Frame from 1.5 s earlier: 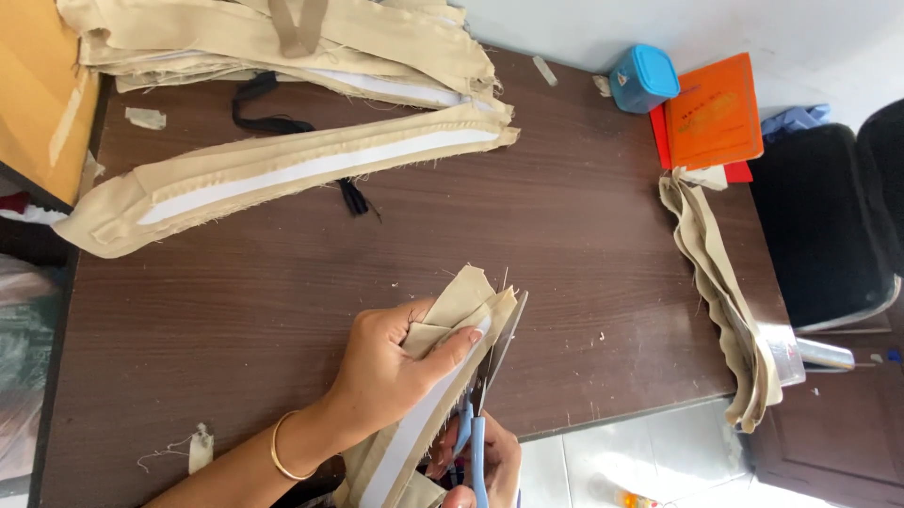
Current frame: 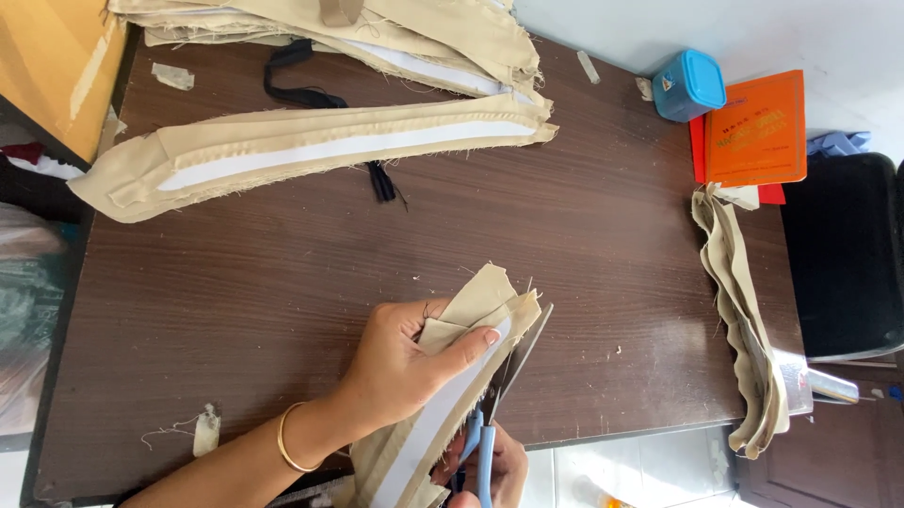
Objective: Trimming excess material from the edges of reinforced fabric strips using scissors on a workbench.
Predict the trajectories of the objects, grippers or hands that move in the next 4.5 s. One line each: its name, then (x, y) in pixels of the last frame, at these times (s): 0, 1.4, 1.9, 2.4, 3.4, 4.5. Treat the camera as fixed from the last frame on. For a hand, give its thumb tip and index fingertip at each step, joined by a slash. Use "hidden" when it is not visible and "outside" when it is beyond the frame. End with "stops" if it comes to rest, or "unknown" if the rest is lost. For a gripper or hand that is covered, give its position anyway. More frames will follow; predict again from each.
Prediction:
blue-handled scissors: (489, 408) (478, 404) (482, 401) (488, 402) (497, 402) (521, 421)
beige fabric strip with white interfacing: (421, 435) (414, 432) (416, 434) (424, 434) (408, 440) (396, 443)
left hand: (491, 336)/(483, 352) (477, 324)/(446, 355) (479, 323)/(467, 345) (486, 333)/(481, 347) (487, 340)/(481, 351) (488, 351)/(474, 366)
right hand: (460, 500)/(443, 461) (427, 482)/(452, 461) (441, 479)/(453, 463) (458, 486)/(448, 466) (452, 482)/(466, 465) (488, 503)/(512, 491)

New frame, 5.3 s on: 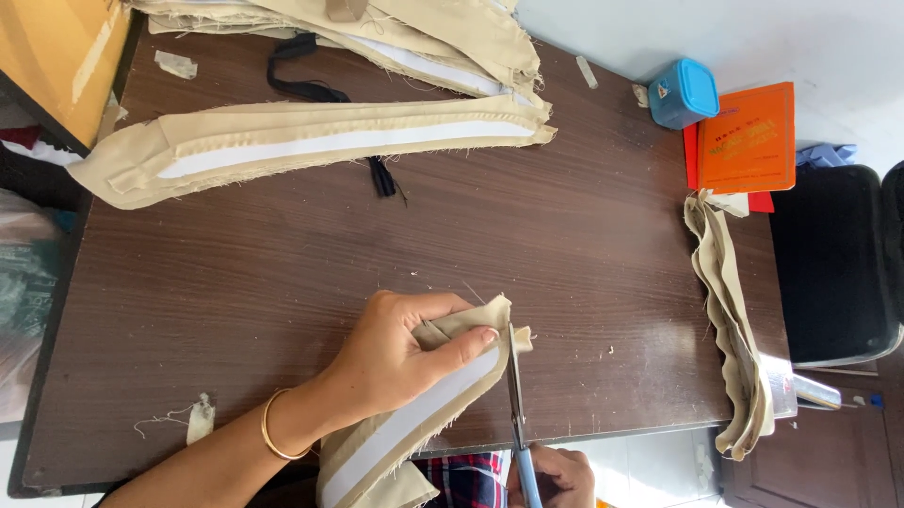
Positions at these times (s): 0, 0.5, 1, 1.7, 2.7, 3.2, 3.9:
blue-handled scissors: (518, 425) (521, 417) (520, 417) (518, 418) (525, 411) (540, 404) (457, 454)
beige fabric strip with white interfacing: (388, 437) (384, 442) (383, 442) (386, 441) (385, 444) (389, 438) (377, 357)
left hand: (490, 335)/(473, 357) (498, 353)/(471, 372) (493, 354)/(472, 374) (493, 336)/(470, 362) (496, 356)/(474, 375) (491, 333)/(463, 365) (366, 216)/(403, 229)
right hand: (491, 499)/(512, 497) (507, 499)/(511, 485) (492, 504)/(514, 487) (483, 468)/(516, 487) (491, 482)/(522, 480) (504, 468)/(525, 475) outside/(472, 494)

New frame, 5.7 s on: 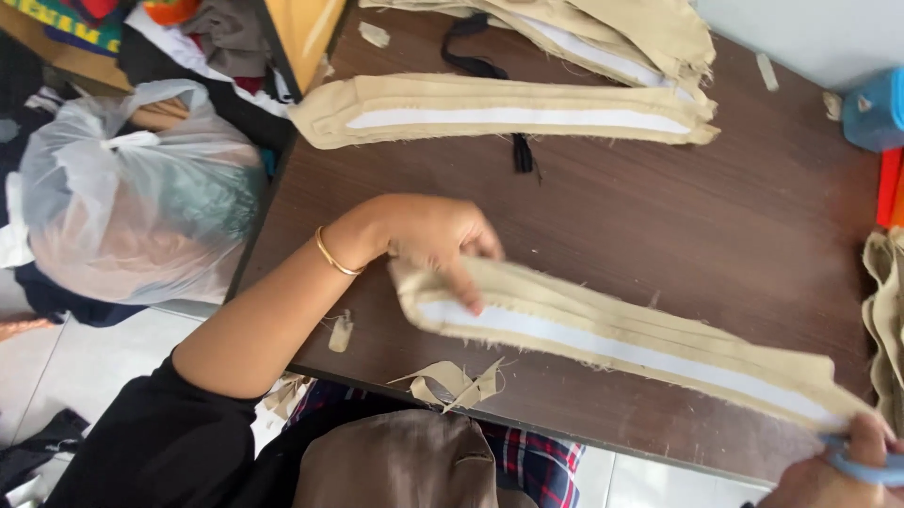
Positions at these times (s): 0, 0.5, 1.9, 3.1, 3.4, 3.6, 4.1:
blue-handled scissors: (859, 463) (845, 442) (609, 394) (595, 379) (592, 379) stops
beige fabric strip with white interfacing: (629, 343) (636, 309) (497, 167) (489, 168) stops
left hand: (477, 312)/(496, 286) (525, 287)/(518, 283) (610, 300)/(539, 307) (607, 309)/(572, 334) (607, 306)/(561, 328) (607, 307)/(555, 329) (607, 305)/(549, 323)
right hand: (870, 417)/(876, 432) (808, 392)/(836, 423) (582, 488)/(556, 427) (557, 456)/(554, 437) (553, 451)/(552, 440) (550, 450)/(553, 442) (543, 443)/(550, 446)

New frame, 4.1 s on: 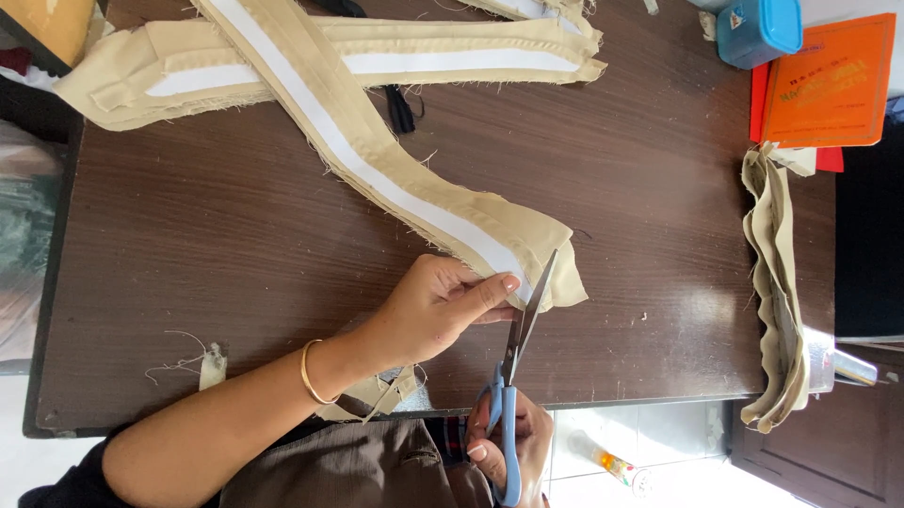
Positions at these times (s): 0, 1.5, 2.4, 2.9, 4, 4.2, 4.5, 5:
blue-handled scissors: (508, 364) (606, 365) (667, 241) stops
beige fabric strip with white interfacing: (350, 144) (362, 127) (355, 143) (436, 254) (301, 171) (248, 174) (244, 185) (254, 190)
left hand: (513, 283)/(454, 314) (496, 308)/(504, 301) (471, 272)/(473, 236) (563, 295)/(566, 281) (533, 200)/(545, 164) (526, 201)/(528, 188) (535, 219)/(537, 212) (535, 228)/(534, 225)
right hand: (469, 442)/(481, 433) (602, 428)/(620, 397) (568, 343)/(562, 327) (493, 503)/(468, 431) (547, 199)/(579, 143) (549, 217)/(549, 154) (548, 220)/(542, 168) (548, 224)/(540, 218)

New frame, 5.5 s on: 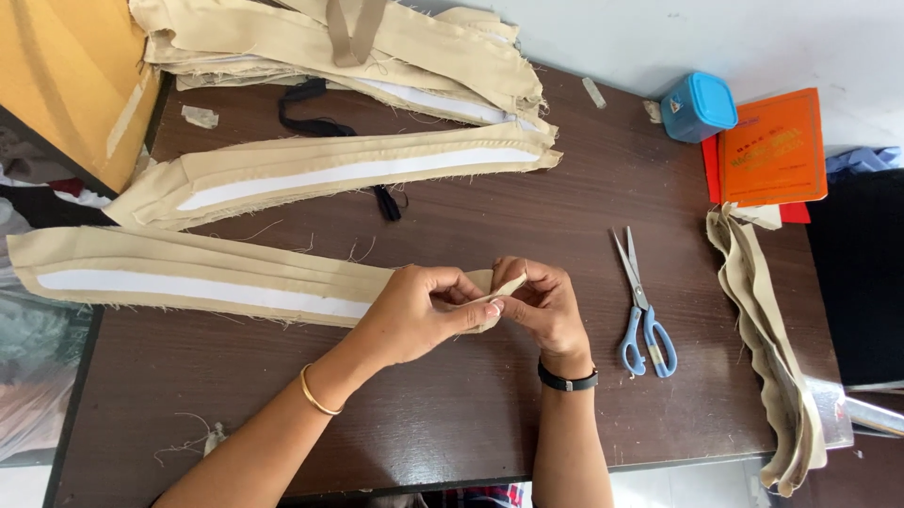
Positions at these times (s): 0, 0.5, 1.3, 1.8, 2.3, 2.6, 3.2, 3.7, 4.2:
beige fabric strip with white interfacing: (266, 285) (275, 291) (281, 292) (274, 294) (299, 270) (298, 281) (326, 281) (321, 300) (304, 297)
left hand: (494, 320)/(487, 315) (497, 326)/(494, 321) (498, 332)/(496, 331) (495, 335)/(491, 326) (502, 327)/(485, 355) (495, 315)/(466, 343) (512, 334)/(532, 355) (513, 370)/(505, 388) (513, 328)/(517, 311)
right hand: (487, 300)/(504, 301) (494, 307)/(514, 312) (499, 312)/(517, 320) (491, 316)/(508, 321) (495, 328)/(499, 312) (489, 331)/(506, 333) (523, 355)/(526, 318) (513, 344)/(532, 351) (521, 316)/(526, 310)

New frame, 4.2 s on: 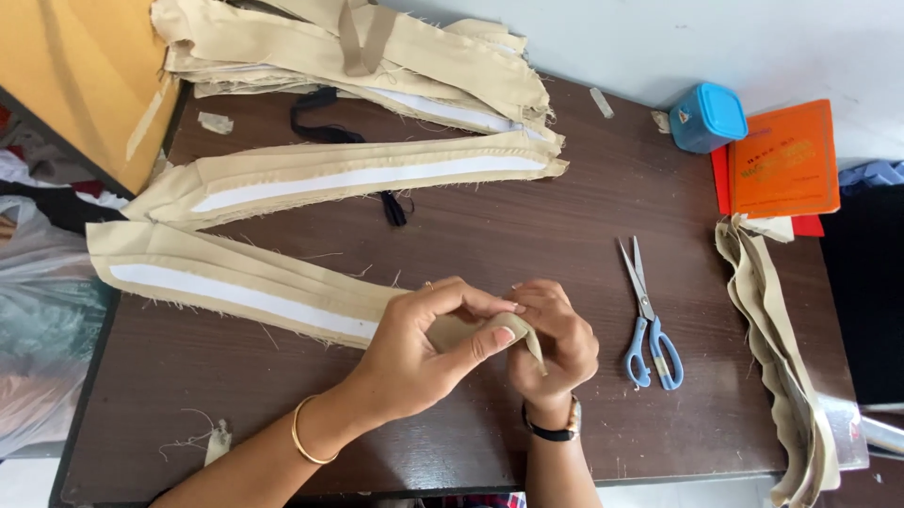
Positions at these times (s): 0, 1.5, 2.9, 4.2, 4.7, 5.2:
beige fabric strip with white interfacing: (304, 298) (463, 297) (516, 302) (548, 292) (550, 289) (577, 301)
left hand: (508, 333)/(512, 317) (457, 354)/(440, 295) (449, 316)/(449, 312) (461, 362)/(453, 355) (443, 315)/(434, 345) (423, 300)/(413, 312)
right hand: (519, 322)/(524, 317) (665, 258)/(678, 258) (473, 319)/(478, 313) (463, 369)/(468, 338) (472, 334)/(494, 339) (524, 314)/(518, 330)

